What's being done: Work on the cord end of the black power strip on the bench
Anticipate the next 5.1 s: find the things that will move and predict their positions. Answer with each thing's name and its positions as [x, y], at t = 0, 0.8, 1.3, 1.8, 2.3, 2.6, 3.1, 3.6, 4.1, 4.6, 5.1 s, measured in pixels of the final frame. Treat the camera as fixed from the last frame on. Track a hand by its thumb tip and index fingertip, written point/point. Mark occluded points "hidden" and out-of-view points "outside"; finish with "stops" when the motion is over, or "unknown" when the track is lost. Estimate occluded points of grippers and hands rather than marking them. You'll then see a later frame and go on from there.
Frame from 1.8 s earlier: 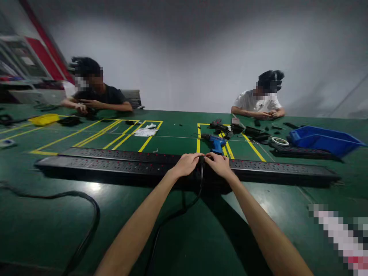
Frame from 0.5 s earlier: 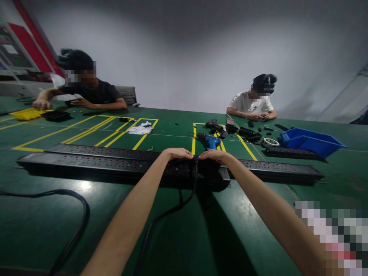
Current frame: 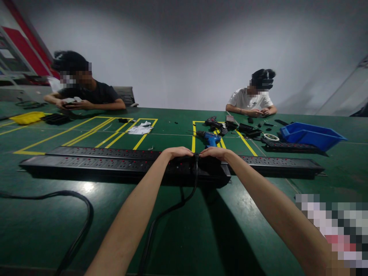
right hand: [199, 157]/[199, 157] [198, 157]/[200, 155] [198, 153]/[199, 157] [193, 156]/[197, 156] [203, 146]/[201, 153] [210, 145]/[206, 148] [214, 146]/[210, 148] [207, 150]/[207, 146] [215, 152]/[213, 144] [212, 151]/[209, 148] [212, 152]/[209, 148]

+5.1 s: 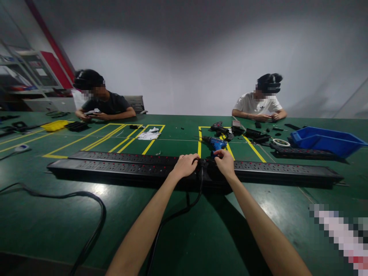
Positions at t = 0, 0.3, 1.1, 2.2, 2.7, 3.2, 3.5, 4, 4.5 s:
right hand: [218, 158]/[215, 154] [214, 160]/[211, 155] [211, 162]/[207, 161] [210, 163]/[205, 160] [203, 167]/[203, 160] [199, 165]/[202, 161] [200, 162]/[204, 163] [198, 163]/[202, 161] [201, 161]/[199, 159]

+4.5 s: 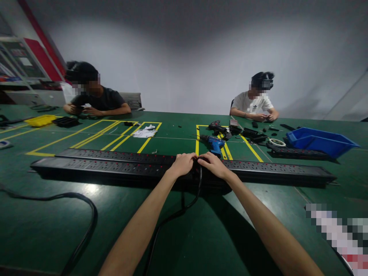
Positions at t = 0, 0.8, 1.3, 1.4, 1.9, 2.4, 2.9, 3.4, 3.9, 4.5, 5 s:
black power plug with cord: [199, 161] [199, 160] [200, 160] [200, 160] [200, 160] [204, 160] [208, 161] [225, 174] stops
left hand: [193, 158]/[198, 158] [193, 158]/[197, 158] [192, 158]/[197, 158] [193, 159]/[197, 158] [193, 158]/[198, 159] [193, 159]/[198, 158] [194, 158]/[199, 158] [193, 158]/[199, 158] [194, 158]/[198, 157] [201, 157]/[196, 158] [196, 156]/[190, 157]
right hand: [200, 160]/[198, 158] [196, 164]/[199, 159] [197, 161]/[200, 158] [197, 161]/[200, 157] [197, 159]/[200, 158] [198, 159]/[202, 156] [207, 166]/[205, 157] [238, 176]/[223, 170] [239, 158]/[237, 158] [245, 155]/[245, 163] [242, 155]/[243, 162]

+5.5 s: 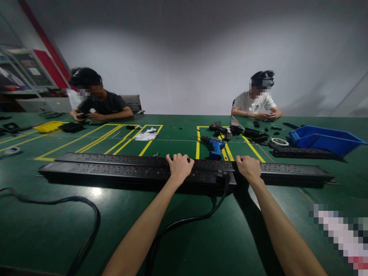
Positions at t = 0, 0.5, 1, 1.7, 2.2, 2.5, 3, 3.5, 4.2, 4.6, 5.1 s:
black power plug with cord: [226, 177] [226, 177] [226, 177] [212, 164] [202, 156] [198, 158] [197, 160] stops
left hand: [191, 158]/[188, 160] [189, 158]/[186, 160] [192, 158]/[194, 155] [222, 189]/[236, 182] [204, 159]/[211, 149] [200, 160]/[205, 154] [200, 162]/[205, 155] [200, 163]/[203, 156] stops
right hand: [238, 156]/[239, 163] [237, 157]/[238, 162] [233, 159]/[233, 160] stops

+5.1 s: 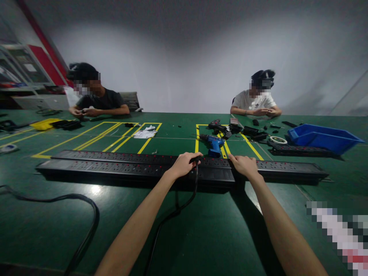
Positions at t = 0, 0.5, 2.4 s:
right hand: [230, 156]/[233, 162] [230, 156]/[232, 161] [192, 146]/[193, 153]

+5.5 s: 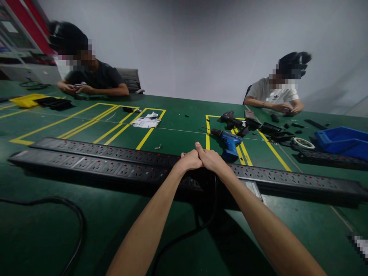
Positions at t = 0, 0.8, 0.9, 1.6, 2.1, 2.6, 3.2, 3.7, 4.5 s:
black power plug with cord: [206, 167] [216, 169] [216, 169] [217, 172] stops
left hand: [204, 163]/[206, 158] [214, 168]/[212, 165] [214, 169]/[213, 165] [212, 170]/[214, 166] stops
right hand: [194, 146]/[197, 153] [223, 143]/[208, 149] [234, 146]/[217, 151] [248, 154]/[232, 157] [252, 155]/[236, 158] [239, 156]/[229, 163] [234, 157]/[227, 165] [233, 158]/[227, 165] [231, 158]/[226, 166]

